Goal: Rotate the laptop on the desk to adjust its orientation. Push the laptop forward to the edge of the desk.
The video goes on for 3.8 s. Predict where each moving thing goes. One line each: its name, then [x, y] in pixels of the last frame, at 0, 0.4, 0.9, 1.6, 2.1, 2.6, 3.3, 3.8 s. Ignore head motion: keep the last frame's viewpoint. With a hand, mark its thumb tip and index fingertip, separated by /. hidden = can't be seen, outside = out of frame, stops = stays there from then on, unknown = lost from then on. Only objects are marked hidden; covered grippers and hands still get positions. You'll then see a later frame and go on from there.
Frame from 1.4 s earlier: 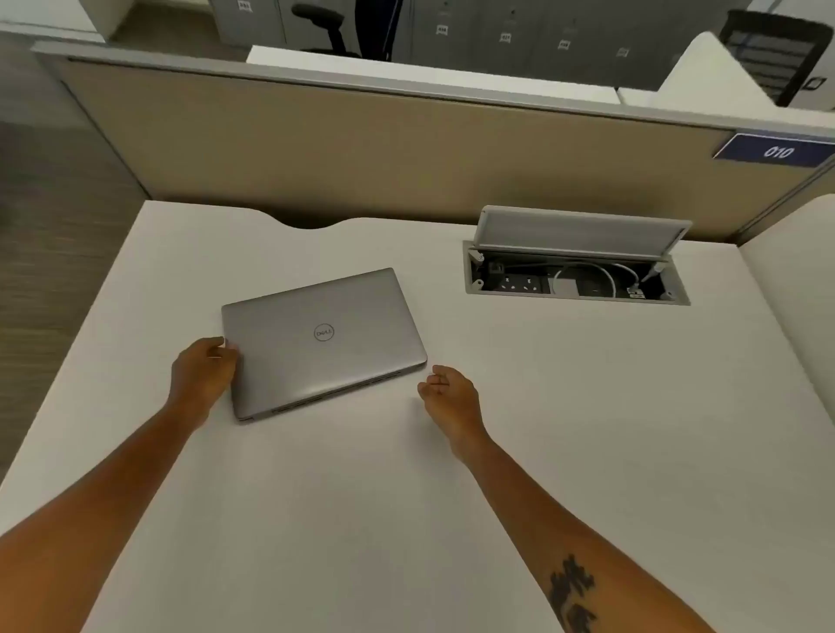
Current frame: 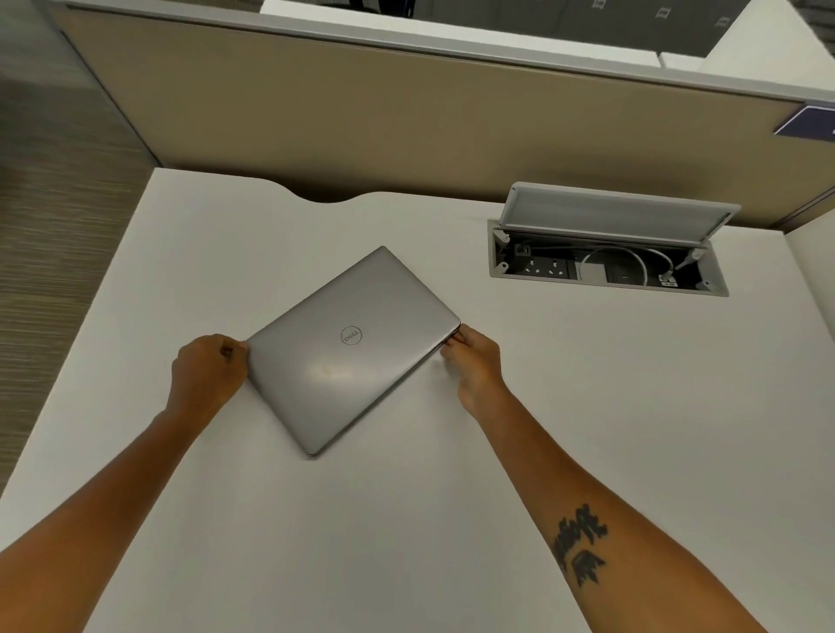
silver Dell laptop: [350, 345] [351, 351] [353, 351] [354, 356] [358, 364] [376, 369] stops
left hand: [237, 343]/[240, 357] [249, 358]/[244, 368] [321, 317]/[309, 305] [314, 305]/[297, 335] [299, 316]/[300, 353] [301, 340]/[313, 369] [319, 286]/[320, 317] [316, 287]/[320, 281]
right hand: [442, 359]/[434, 328] [425, 363]/[424, 339] [393, 406]/[392, 384] [395, 404]/[391, 381] [419, 391]/[407, 368] [439, 371]/[420, 353] [427, 414]/[429, 386] [407, 477]/[443, 401]

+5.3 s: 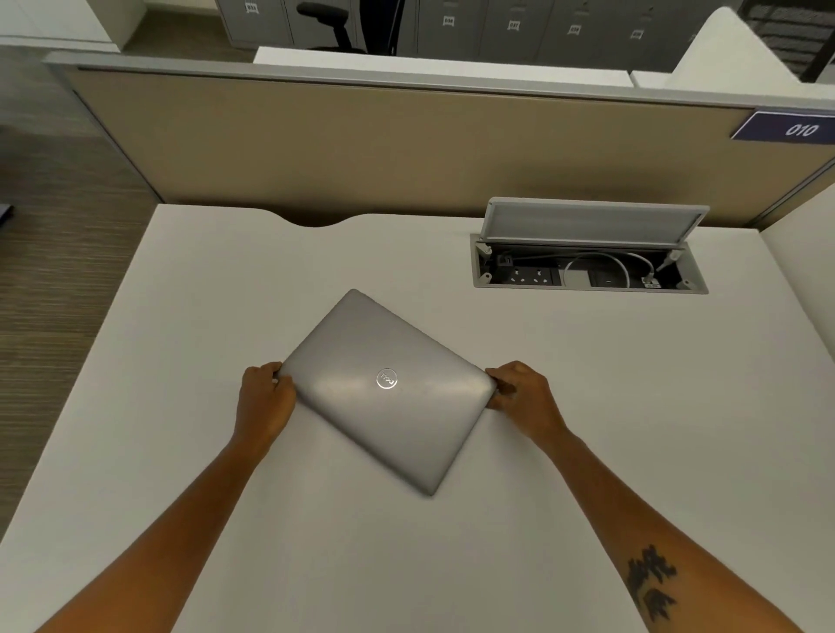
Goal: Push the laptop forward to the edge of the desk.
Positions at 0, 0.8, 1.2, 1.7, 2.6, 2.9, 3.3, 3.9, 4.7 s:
silver Dell laptop: [386, 386] [391, 389] [391, 390] [396, 390] [461, 365] [472, 359] [476, 352] stops
left hand: [279, 386]/[295, 390] [327, 336]/[323, 346] [330, 320]/[331, 337] [314, 314]/[323, 338] [362, 313]/[393, 343] [373, 310]/[406, 338] [378, 307]/[412, 331] stops
right hand: [490, 405]/[490, 378] [488, 425]/[478, 406] [463, 441]/[467, 428] [479, 417]/[477, 435] [554, 357]/[539, 367] [561, 349]/[551, 361] [563, 344]/[548, 354] stops

